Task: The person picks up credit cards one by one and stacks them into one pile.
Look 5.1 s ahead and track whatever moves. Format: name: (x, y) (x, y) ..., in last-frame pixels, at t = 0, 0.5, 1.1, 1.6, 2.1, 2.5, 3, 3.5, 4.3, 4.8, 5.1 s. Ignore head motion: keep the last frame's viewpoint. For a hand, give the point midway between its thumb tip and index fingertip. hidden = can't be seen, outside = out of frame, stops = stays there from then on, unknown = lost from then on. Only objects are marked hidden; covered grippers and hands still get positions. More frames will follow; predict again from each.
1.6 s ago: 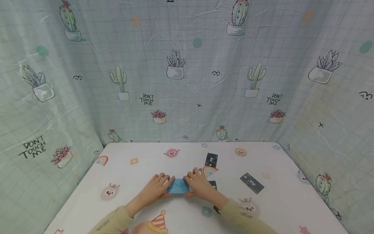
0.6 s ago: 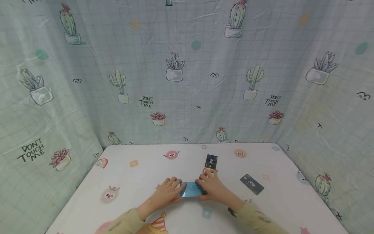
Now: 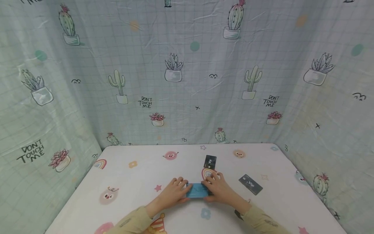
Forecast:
blue VIP card: (198, 190) (202, 189) stops
left hand: (190, 192) (194, 192) (198, 191) (199, 192) (198, 192) (199, 192) (199, 192) (199, 192) (199, 189) (199, 186) (198, 181)
right hand: (201, 192) (207, 190) (210, 190) (211, 190) (210, 190) (211, 190) (211, 190) (210, 190) (212, 183) (214, 180) (216, 175)

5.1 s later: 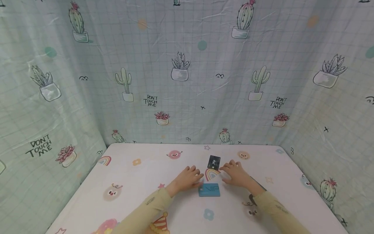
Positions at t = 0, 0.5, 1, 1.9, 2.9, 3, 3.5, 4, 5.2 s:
black VIP card: (214, 162) (214, 162) (214, 163) (212, 165) (212, 167) stops
left hand: (202, 181) (204, 174) (209, 168) stops
right hand: (220, 175) (221, 167) (219, 162) (217, 165) (213, 165) (212, 165) (211, 169) stops

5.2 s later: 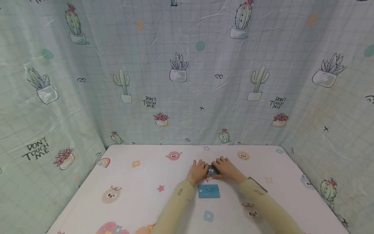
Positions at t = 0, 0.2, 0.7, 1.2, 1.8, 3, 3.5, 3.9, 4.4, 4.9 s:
black VIP card: (212, 170) (212, 171) (211, 170) (211, 170) (212, 170) (214, 179) (212, 183) (210, 186) (210, 188) (210, 190)
left hand: (207, 171) (208, 171) (207, 171) (207, 171) (207, 171) (207, 180) (205, 184) (204, 187) (203, 190) (203, 192)
right hand: (212, 172) (212, 172) (212, 172) (212, 172) (212, 172) (215, 180) (215, 186) (215, 188) (215, 190) (215, 192)

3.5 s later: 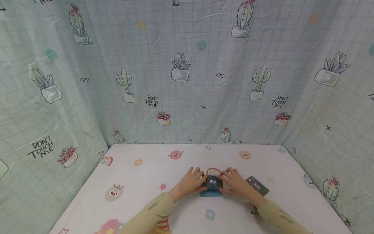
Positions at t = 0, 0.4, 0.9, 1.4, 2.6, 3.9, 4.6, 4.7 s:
black VIP card: (213, 182) (212, 185) (212, 187) stops
left hand: (206, 183) (205, 186) (205, 189) (205, 191) stops
right hand: (216, 184) (216, 187) (216, 189) (216, 190) (216, 192) (216, 192) (218, 192) (219, 192)

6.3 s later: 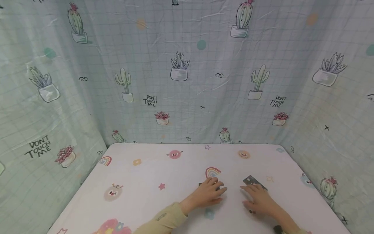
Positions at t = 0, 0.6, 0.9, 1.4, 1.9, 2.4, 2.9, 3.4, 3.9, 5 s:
left hand: (224, 195) (237, 190) (242, 189) stops
right hand: (241, 195) (251, 192) (254, 190) (258, 188) (256, 189) (252, 191) stops

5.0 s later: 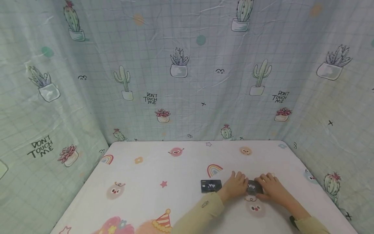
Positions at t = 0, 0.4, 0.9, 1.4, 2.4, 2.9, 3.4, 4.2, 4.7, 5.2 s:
black VIP card: (253, 187) (252, 188) (247, 187) (242, 187) (230, 187) (224, 185) (221, 184) (214, 185) stops
left hand: (247, 186) (245, 188) (241, 187) (235, 187) (222, 187) (216, 186) (212, 186) (206, 187) stops
right hand: (255, 189) (254, 190) (250, 190) (244, 188) (233, 188) (228, 187) (225, 185) (219, 187) stops

